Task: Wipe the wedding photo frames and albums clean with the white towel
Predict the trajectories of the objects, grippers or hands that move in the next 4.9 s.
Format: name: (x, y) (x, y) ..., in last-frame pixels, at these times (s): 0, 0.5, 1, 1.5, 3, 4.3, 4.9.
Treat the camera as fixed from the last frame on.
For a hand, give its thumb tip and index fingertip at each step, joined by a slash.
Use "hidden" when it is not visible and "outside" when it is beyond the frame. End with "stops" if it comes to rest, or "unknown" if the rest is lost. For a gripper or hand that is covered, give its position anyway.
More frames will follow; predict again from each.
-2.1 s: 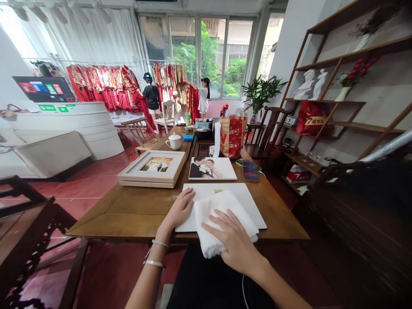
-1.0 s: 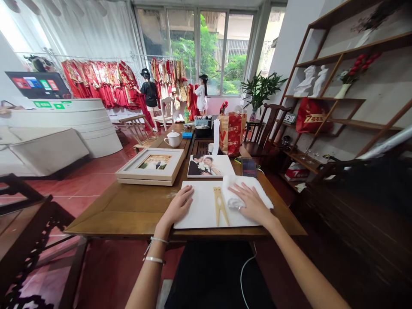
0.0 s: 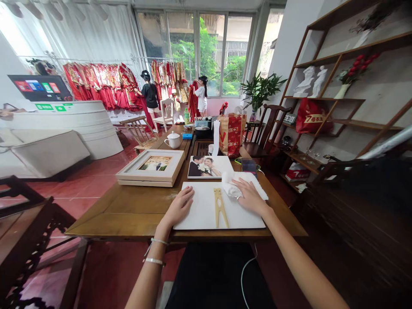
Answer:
folded white towel: (244, 187) (250, 209) (238, 202) (235, 192) (223, 226) (219, 195) (240, 189)
right hand: (241, 199)/(229, 184) (252, 228)/(230, 206) (237, 221)/(219, 198) (226, 195)/(220, 186) (225, 250)/(204, 225) (212, 215)/(200, 196) (233, 203)/(222, 187)

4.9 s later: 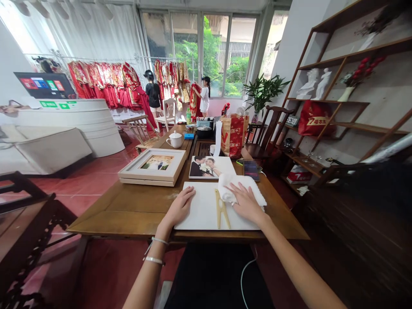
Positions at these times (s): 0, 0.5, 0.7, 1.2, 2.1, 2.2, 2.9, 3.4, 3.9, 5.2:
folded white towel: (241, 191) (216, 225) (226, 208) (211, 231) (236, 188) (230, 205) (229, 190) (242, 221) (247, 206) (247, 197)
right hand: (234, 204)/(224, 188) (211, 249)/(194, 225) (219, 225)/(207, 207) (199, 250)/(190, 226) (229, 197)/(220, 185) (226, 220)/(209, 201) (229, 205)/(216, 187) (253, 245)/(227, 216) (250, 225)/(229, 202) (249, 211)/(234, 194)

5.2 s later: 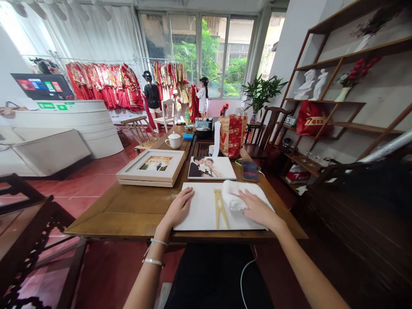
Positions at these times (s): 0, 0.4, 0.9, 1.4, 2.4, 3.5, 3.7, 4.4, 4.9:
folded white towel: (246, 197) (240, 196) (248, 194) (243, 211) (232, 239) (230, 208) (226, 204) (230, 197) (201, 184)
right hand: (248, 212)/(233, 194) (237, 210)/(225, 193) (252, 206)/(237, 191) (252, 231)/(227, 211) (246, 266)/(210, 238) (232, 227)/(216, 207) (216, 219)/(208, 199) (228, 208)/(216, 196) (190, 190)/(191, 183)

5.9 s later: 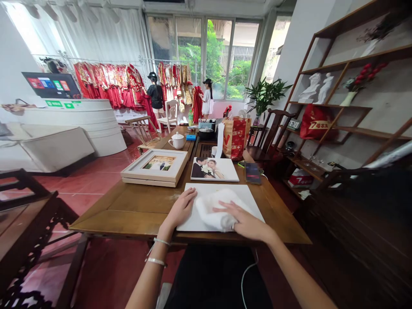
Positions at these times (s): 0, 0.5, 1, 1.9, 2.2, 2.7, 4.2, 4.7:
folded white towel: (224, 210) (223, 208) (247, 200) (250, 204) (243, 191) (257, 220) (243, 221) (239, 191)
right hand: (234, 225)/(212, 210) (219, 229)/(202, 207) (240, 210)/(229, 192) (248, 220)/(232, 200) (239, 203)/(226, 187) (269, 240)/(246, 219) (242, 243)/(220, 214) (227, 193)/(225, 183)

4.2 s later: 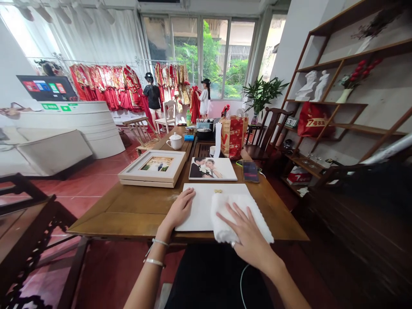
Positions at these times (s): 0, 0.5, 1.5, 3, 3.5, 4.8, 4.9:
folded white towel: (239, 219) (236, 190) (233, 189) (215, 219) (243, 199) (246, 215) (244, 205)
right hand: (240, 241)/(217, 213) (224, 192)/(222, 182) (221, 196)/(218, 183) (207, 242)/(194, 215) (237, 213)/(226, 193) (253, 232)/(232, 211) (248, 215)/(233, 196)

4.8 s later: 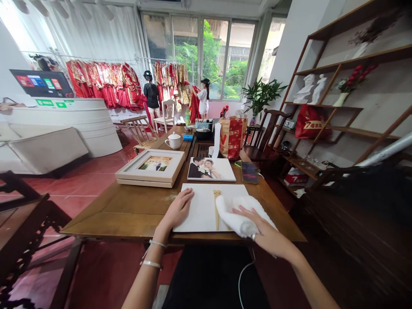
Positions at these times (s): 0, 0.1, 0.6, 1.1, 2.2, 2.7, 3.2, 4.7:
folded white towel: (245, 216) (244, 207) (226, 204) (239, 194) (215, 192) (240, 191) (201, 185) (215, 221)
right hand: (252, 234)/(231, 212) (247, 217)/(233, 197) (232, 221)/(213, 199) (238, 204)/(228, 189) (210, 202)/(206, 190) (230, 190)/(229, 185) (193, 185)/(195, 181) (218, 247)/(193, 224)

